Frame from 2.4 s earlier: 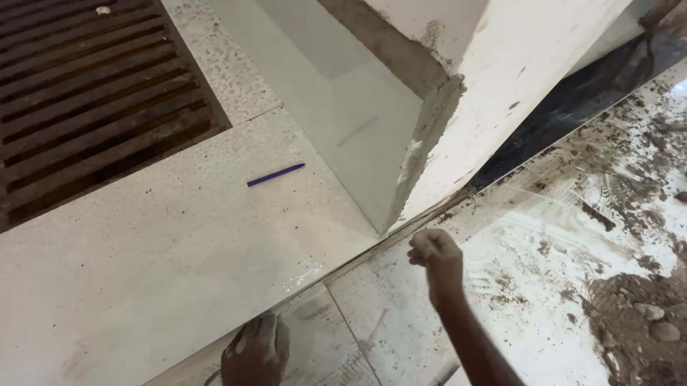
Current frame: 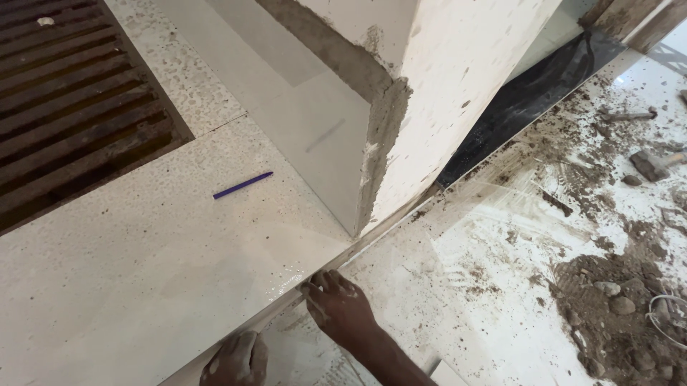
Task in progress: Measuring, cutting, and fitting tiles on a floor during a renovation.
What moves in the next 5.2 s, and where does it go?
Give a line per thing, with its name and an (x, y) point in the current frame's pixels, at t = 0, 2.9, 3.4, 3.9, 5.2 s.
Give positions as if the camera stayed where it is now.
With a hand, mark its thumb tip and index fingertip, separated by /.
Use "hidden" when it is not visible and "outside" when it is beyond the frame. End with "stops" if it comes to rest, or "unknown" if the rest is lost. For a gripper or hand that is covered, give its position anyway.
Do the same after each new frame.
metal tape measure: (295, 292) outside outside outside outside
left hand: (258, 364)/(252, 358) outside unknown

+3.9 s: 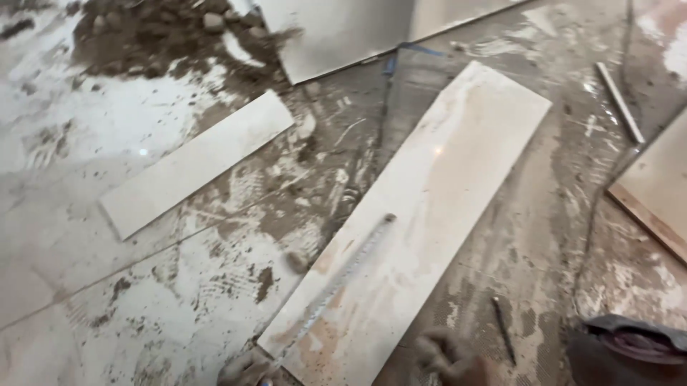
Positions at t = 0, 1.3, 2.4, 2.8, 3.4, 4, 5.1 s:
metal tape measure: (327, 298) (304, 264) (348, 298) hidden hidden hidden hidden
wide white tile plank with a clipped corner: (406, 227) (406, 227) (406, 227) (406, 227) (394, 248) (402, 256) (443, 228)
left hand: (260, 361)/(270, 363) (257, 327)/(261, 341) unknown
right hand: (428, 334)/(429, 334) (363, 190)/(362, 180) (404, 229)/(400, 214) (403, 364)/(405, 339) (382, 367)/(388, 362) outside/(420, 384) (408, 198)/(424, 154)

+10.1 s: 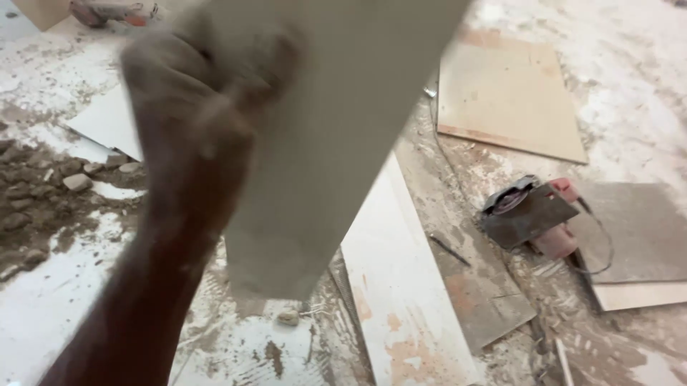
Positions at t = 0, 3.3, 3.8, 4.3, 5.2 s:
long narrow cream tile strip: (322, 118) (341, 132) (338, 113) (328, 122) (321, 112)
red electric tile cutter: (534, 218) (534, 218) (534, 218) (534, 218) (427, 109)
left hand: (280, 58)/(292, 64) (331, 122)/(318, 127) (348, 134)/(324, 99) (354, 148)/(330, 110) (350, 167)/(327, 118)
right hand: (428, 227)/(415, 230) (408, 266)/(412, 247) unknown

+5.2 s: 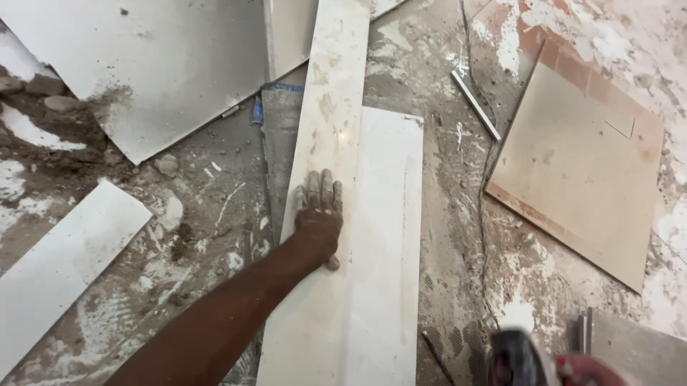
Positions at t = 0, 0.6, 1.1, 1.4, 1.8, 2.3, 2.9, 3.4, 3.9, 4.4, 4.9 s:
long narrow cream tile strip: (320, 204) (320, 204) (320, 204) (320, 204) (320, 204) (320, 204) (320, 204) (320, 204) (320, 204) (333, 222) (252, 223)
red electric tile cutter: (497, 179) (423, 100) (402, 90) (399, 88) (397, 98) (373, 162) (348, 263) (336, 313) (402, 379) outside outside
left hand: (328, 272)/(333, 179) (330, 273)/(336, 183) (330, 267)/(340, 180) (329, 265)/(342, 180) (331, 268)/(341, 179) (339, 266)/(340, 175) (338, 272)/(338, 174) (344, 267)/(340, 170) (352, 262)/(339, 170) (314, 218)/(285, 207) (220, 200)/(220, 200)

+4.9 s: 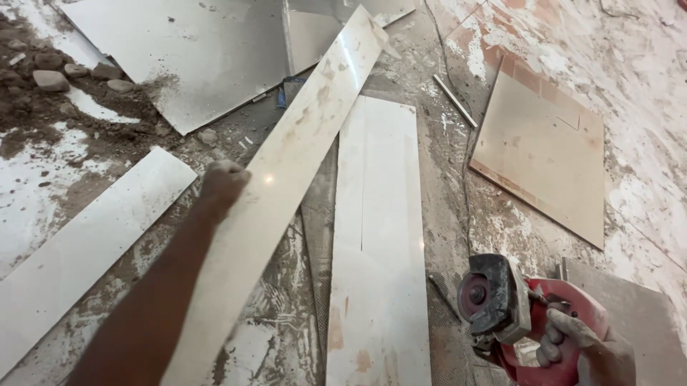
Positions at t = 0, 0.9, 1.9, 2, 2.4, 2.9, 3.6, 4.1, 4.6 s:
long narrow cream tile strip: (274, 193) (250, 187) stops
red electric tile cutter: (528, 318) (463, 166) (431, 75) (431, 75) (434, 72) (432, 70) stops
left hand: (247, 175)/(246, 177) (348, 210)/(339, 190) (355, 201)/(350, 179) (353, 200)/(348, 179) (351, 201)/(348, 189) (352, 201)/(348, 186) (352, 198)/(348, 176) (354, 204)/(351, 183) (359, 210)/(359, 191)
right hand: (560, 314)/(552, 303) (489, 154)/(479, 144) (443, 59)/(446, 56) (443, 59)/(445, 57) (445, 59)/(448, 57) (442, 59)/(446, 54) stops

